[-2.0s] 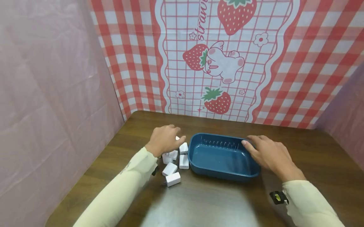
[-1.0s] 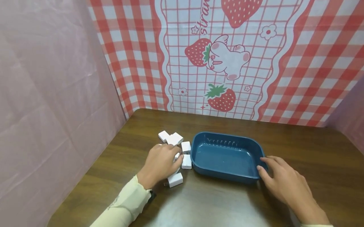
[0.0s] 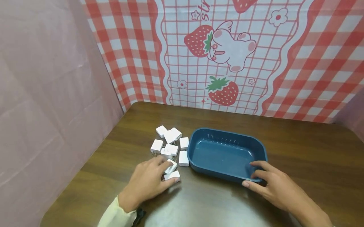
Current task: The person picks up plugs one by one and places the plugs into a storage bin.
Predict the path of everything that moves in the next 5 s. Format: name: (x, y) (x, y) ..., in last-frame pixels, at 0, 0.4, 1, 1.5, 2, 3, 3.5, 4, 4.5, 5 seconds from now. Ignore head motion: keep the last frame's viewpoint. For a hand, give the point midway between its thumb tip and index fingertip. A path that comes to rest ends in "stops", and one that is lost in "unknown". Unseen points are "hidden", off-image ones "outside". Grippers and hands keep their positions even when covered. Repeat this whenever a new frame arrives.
white charger plug: (172, 176) (172, 176) (172, 176) (171, 176) (170, 166) (181, 152) (192, 148) (200, 148) (218, 154) (232, 158)
left hand: (180, 171) (179, 172) (178, 172) (174, 176) (176, 163) (188, 151) (199, 148) (205, 148) (221, 155) (234, 159)
right hand: (248, 181) (249, 183) (251, 177) (252, 176) (253, 177) stops

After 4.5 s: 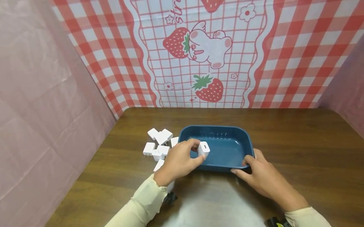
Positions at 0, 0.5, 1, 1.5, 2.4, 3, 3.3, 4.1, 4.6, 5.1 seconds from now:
white charger plug: (204, 149) (218, 152) (226, 154) (232, 158) (238, 161) (235, 161) stops
left hand: (206, 150) (220, 153) (229, 154) (233, 160) (239, 158) (225, 150) (215, 151) (187, 141) (175, 144) (166, 149)

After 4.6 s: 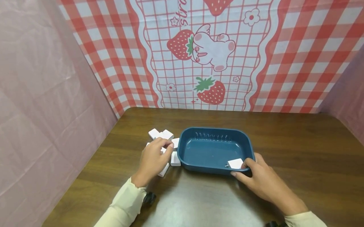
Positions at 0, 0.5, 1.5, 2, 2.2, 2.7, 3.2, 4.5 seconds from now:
white charger plug: (159, 155) (159, 155) (153, 160) (153, 160) (154, 158) (155, 157) (159, 156) (181, 150)
left hand: (176, 145) (168, 149) (159, 158) (159, 157) (158, 157) (157, 157) (159, 157) (180, 151)

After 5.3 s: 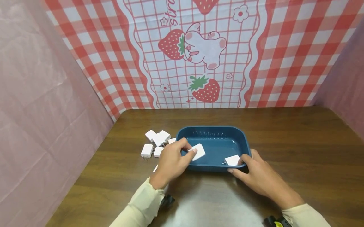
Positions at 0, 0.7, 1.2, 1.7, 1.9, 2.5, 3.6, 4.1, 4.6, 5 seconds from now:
white charger plug: (197, 152) (210, 155) (218, 158) stops
white charger plug: (156, 168) (156, 168) (156, 168) (156, 168) (156, 168) (156, 168) hidden (164, 169) (162, 165) (162, 166)
left hand: (197, 151) (210, 152) (216, 154) (215, 154) (212, 153) (200, 156) (171, 158) (169, 161) (171, 163) (170, 165)

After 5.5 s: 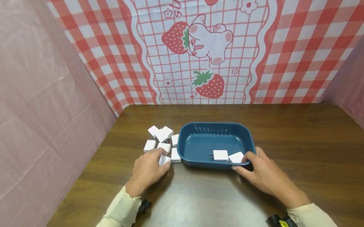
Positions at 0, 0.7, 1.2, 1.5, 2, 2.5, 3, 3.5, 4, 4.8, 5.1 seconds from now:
white charger plug: (165, 161) (165, 154) (164, 151) (165, 147) (174, 142) (185, 144) (197, 146) (211, 146) (223, 145) (228, 139) (228, 139)
left hand: (171, 158) (170, 153) (168, 149) (169, 147) (177, 145) (190, 144) (201, 146) (215, 146) (227, 145) (231, 142) (222, 139)

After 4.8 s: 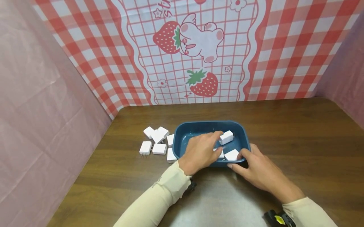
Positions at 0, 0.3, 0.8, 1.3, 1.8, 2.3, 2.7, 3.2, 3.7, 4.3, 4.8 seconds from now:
left hand: (225, 140) (216, 138) (196, 135) (181, 135) (164, 137) (149, 143) (151, 144) (152, 146) (150, 148) (152, 151) (153, 151)

